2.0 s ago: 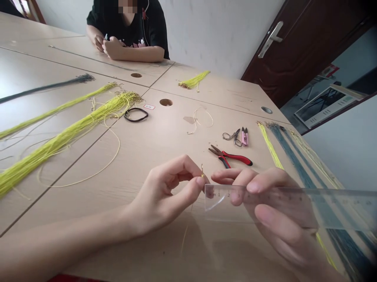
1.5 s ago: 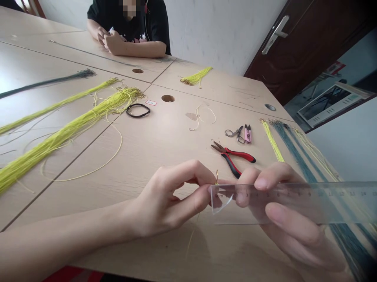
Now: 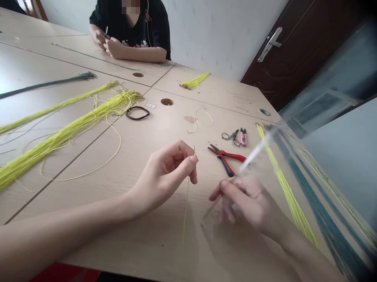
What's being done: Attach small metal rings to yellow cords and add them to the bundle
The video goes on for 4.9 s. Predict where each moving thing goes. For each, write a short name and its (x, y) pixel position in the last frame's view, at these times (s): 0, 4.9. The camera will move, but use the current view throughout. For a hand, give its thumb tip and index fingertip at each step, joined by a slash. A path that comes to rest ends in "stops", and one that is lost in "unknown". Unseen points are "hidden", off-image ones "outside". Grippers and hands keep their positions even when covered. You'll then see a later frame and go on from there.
clear plastic ruler: (283, 133) (193, 184)
yellow cord with metal ring: (200, 118) (195, 111)
right hand: (218, 179)/(215, 203) (185, 130)/(189, 136)

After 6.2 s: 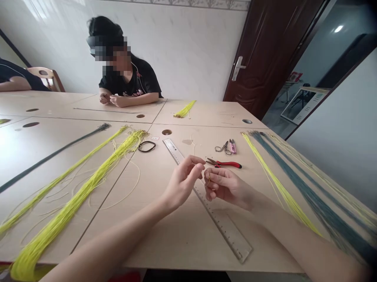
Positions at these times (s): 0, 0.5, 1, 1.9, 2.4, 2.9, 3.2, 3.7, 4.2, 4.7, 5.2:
yellow cord with metal ring: (194, 152) (198, 155) (200, 155) (199, 155) (199, 156) (199, 158) (200, 171) (213, 218) (221, 222) (221, 221) (219, 218)
left hand: (198, 165)/(203, 166) (211, 173)/(207, 180) (210, 173)/(208, 179) (207, 170)/(209, 171) (210, 173)/(215, 174) (210, 171)/(208, 179) (193, 155)/(192, 162) (187, 152)/(186, 156) (207, 173)/(202, 183) (209, 170)/(203, 183) (211, 171)/(204, 185)
right hand: (208, 172)/(210, 182) (210, 178)/(210, 186) (210, 177)/(210, 187) (209, 177)/(210, 184) (212, 174)/(215, 181) (208, 176)/(210, 185) (205, 190)/(209, 198) outside (205, 178)/(210, 183) (208, 173)/(213, 182) (208, 173)/(213, 179)

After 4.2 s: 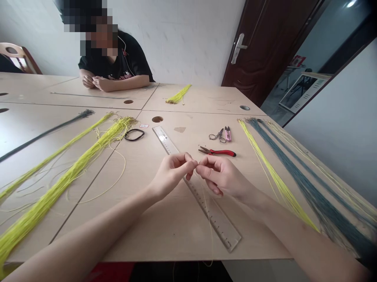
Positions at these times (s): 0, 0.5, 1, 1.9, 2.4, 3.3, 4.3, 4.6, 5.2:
left hand: (196, 162)/(190, 174) (198, 160)/(190, 174) (200, 160)/(192, 175) (200, 165)/(198, 172) (201, 168)/(198, 173) (201, 167)/(197, 175) (201, 171)/(198, 176) stops
right hand: (192, 168)/(199, 174) (196, 163)/(202, 172) (196, 163)/(202, 169) (202, 160)/(208, 168) (202, 161)/(208, 168) (201, 164)/(206, 171) stops

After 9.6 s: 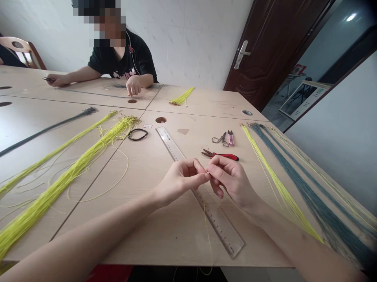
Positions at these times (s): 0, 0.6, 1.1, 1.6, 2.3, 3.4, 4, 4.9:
left hand: (211, 176)/(202, 181) (208, 171)/(202, 181) (206, 175)/(203, 181) (207, 174)/(202, 182) (207, 174)/(202, 181) (206, 175)/(202, 181) (204, 168)/(200, 177) (212, 182)/(205, 188)

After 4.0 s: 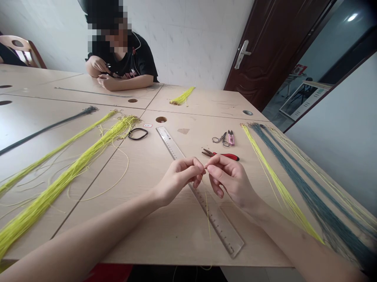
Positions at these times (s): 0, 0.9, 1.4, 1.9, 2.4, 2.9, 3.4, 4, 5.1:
left hand: (205, 168)/(201, 177) (213, 181)/(205, 188) (210, 178)/(206, 183) (214, 180)/(207, 186) (212, 180)/(206, 187) (214, 177)/(206, 185) (209, 171)/(205, 181) (209, 172)/(203, 180) (212, 179)/(207, 188)
right hand: (208, 166)/(208, 173) (208, 161)/(212, 170) (208, 165)/(214, 176) (209, 169)/(215, 179) (207, 172)/(214, 181) (208, 168)/(213, 179) (209, 165)/(211, 174) (209, 163)/(208, 171) (211, 170)/(217, 182)

